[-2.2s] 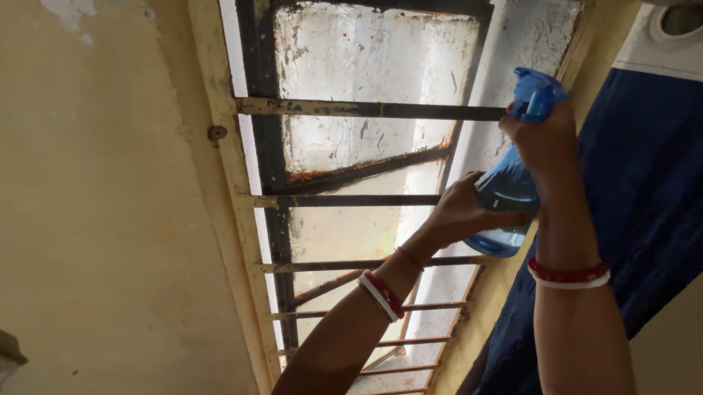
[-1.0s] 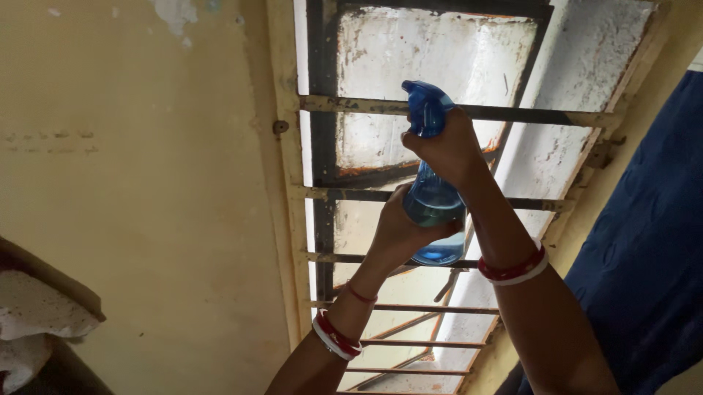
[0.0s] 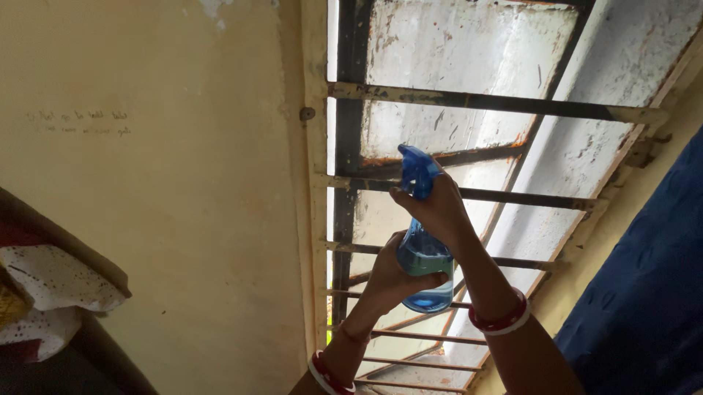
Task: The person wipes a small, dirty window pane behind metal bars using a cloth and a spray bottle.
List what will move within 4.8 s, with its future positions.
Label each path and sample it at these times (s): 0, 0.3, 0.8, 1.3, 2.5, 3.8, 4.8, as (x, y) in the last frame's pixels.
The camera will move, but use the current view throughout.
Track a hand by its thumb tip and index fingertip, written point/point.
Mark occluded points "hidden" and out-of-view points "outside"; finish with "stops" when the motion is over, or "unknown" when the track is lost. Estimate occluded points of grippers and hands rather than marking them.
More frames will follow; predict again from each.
blue spray bottle: (424, 235) (424, 239) (384, 182) (398, 108) (391, 132) (354, 256) (349, 279)
left hand: (444, 280)/(426, 237) (442, 287)/(425, 239) (396, 243)/(390, 185) (416, 164)/(417, 136) (405, 189)/(408, 156) (360, 300)/(369, 258) (355, 319)/(361, 272)
right hand: (394, 194)/(410, 159) (398, 198)/(407, 158) (356, 146)/(376, 102) (366, 65)/(379, 32) (355, 94)/(364, 70) (339, 216)/(348, 201) (342, 240)/(347, 228)

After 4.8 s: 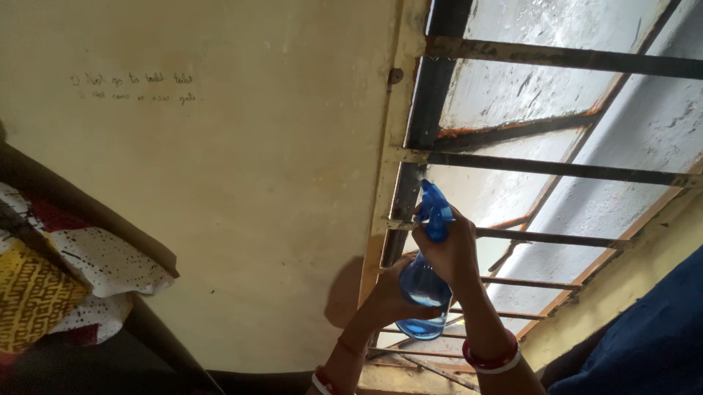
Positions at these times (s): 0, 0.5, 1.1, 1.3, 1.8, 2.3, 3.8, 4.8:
blue spray bottle: (426, 267) (436, 250) (475, 219) (503, 224) (566, 245) (570, 289) (416, 349) (412, 357)
yellow cloth: hidden hidden hidden hidden hidden (546, 277) (401, 335) (403, 334)
left hand: (440, 313)/(435, 258) (444, 300)/(438, 248) (477, 277)/(465, 217) (503, 282)/(493, 221) (560, 304)/(552, 243) (554, 341)/(550, 284) (394, 347)/(397, 333) (396, 346)/(400, 332)
right hand: (417, 224)/(420, 210) (424, 203)/(430, 193) (466, 171)/(472, 154) (499, 173)/(506, 153) (562, 197)/(571, 168) (558, 302)/(554, 276) (417, 357)/(410, 350) (440, 350)/(432, 342)

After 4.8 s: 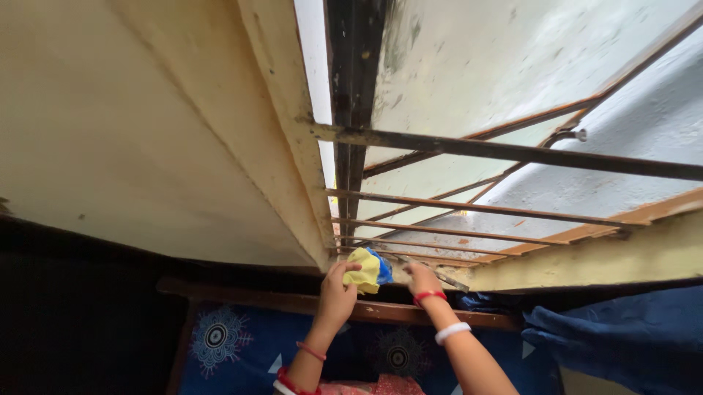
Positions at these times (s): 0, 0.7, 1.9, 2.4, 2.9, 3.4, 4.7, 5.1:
yellow cloth: (362, 270) (566, 303) hidden hidden hidden hidden outside outside
left hand: (350, 283)/(358, 266) (568, 280)/(669, 220) unknown
right hand: (411, 276)/(404, 267) (577, 282)/(569, 219) unknown

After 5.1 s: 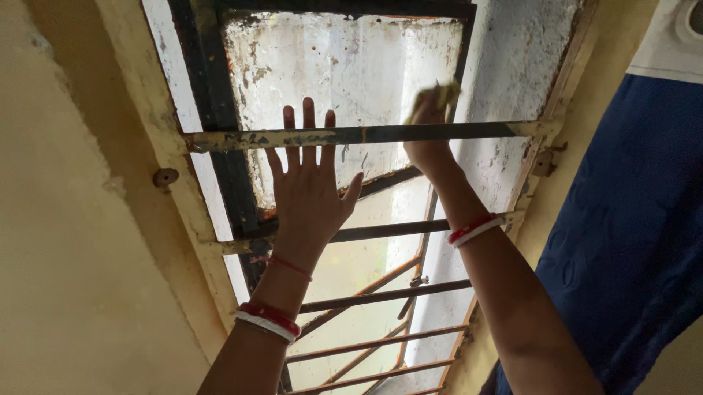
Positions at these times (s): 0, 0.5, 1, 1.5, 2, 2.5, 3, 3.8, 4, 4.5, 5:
yellow cloth: (434, 105) (443, 129) (435, 140) (418, 130) (392, 133) (370, 131) (398, 68) (352, 44) (292, 57) (274, 114) (294, 183)
left hand: (361, 175)/(329, 115) (362, 175)/(330, 115) (363, 175)/(332, 116) (362, 177)/(329, 117) (360, 177)/(325, 115) (351, 177)/(320, 115) (332, 195)/(303, 140) (312, 201)/(292, 165) (309, 202)/(295, 171) (311, 206)/(300, 184) (334, 221)/(287, 169)
right hand: (414, 124)/(424, 94) (415, 154)/(429, 121) (416, 155)/(436, 118) (395, 136)/(412, 107) (367, 162)/(390, 113) (363, 167)/(371, 112) (369, 100)/(391, 52) (311, 104)/(327, 40) (281, 131)/(265, 75) (287, 165)/(259, 146) (308, 203)/(290, 186)

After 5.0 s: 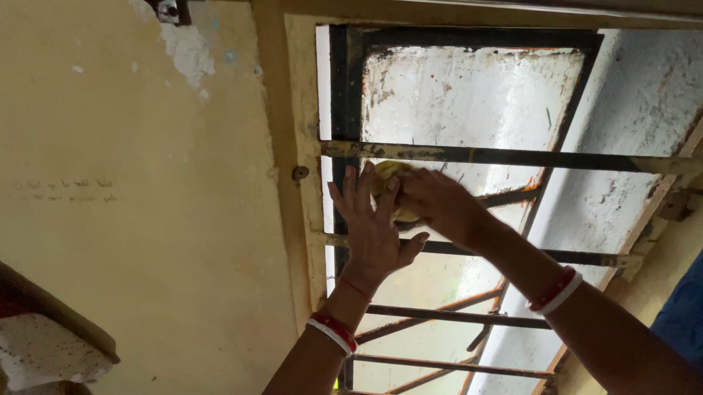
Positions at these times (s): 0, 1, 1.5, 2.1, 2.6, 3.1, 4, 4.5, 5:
yellow cloth: (395, 189) (434, 171) (422, 120) (495, 81) (487, 106) (463, 72) (434, 81) (453, 70) (454, 86)
left hand: (429, 228)/(395, 176) (435, 223)/(416, 178) (433, 224)/(416, 181) (431, 223)/(416, 185) (431, 219)/(416, 183) (431, 218)/(418, 182) (441, 206)/(404, 151) (430, 226)/(423, 164) (418, 228)/(418, 181)
right hand: (405, 208)/(391, 191) (444, 186)/(440, 168) (411, 167)/(409, 141) (442, 109)/(474, 72) (431, 147)/(469, 97) (404, 122)/(445, 65) (404, 145)/(416, 89) (413, 130)/(440, 68) (423, 130)/(442, 80)

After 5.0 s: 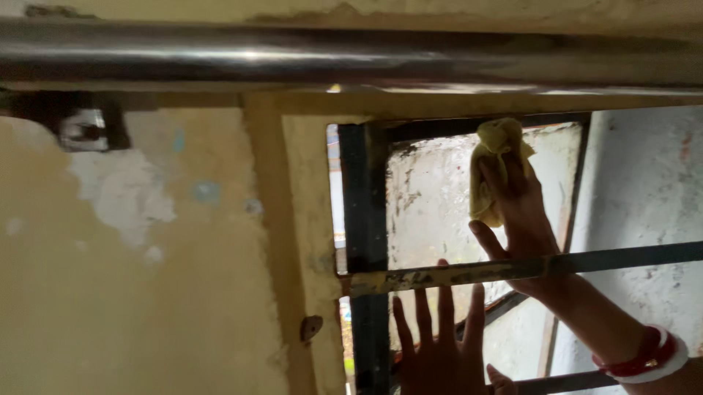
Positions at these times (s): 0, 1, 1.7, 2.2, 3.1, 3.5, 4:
yellow cloth: (500, 167) (505, 221) (553, 242) (519, 256) (566, 239) (549, 261) (524, 220)
left hand: (484, 342)/(472, 281) (527, 360)/(520, 280) (534, 361)/(527, 291) (537, 364)/(539, 293) (541, 368)/(553, 299) (537, 367)/(542, 299) (540, 370)/(537, 299)
right hand: (467, 219)/(483, 162) (499, 278)/(492, 240) (513, 282)/(538, 221) (514, 299)/(508, 258) (519, 281)/(537, 224) (525, 305)/(534, 251) (508, 277)/(500, 235)

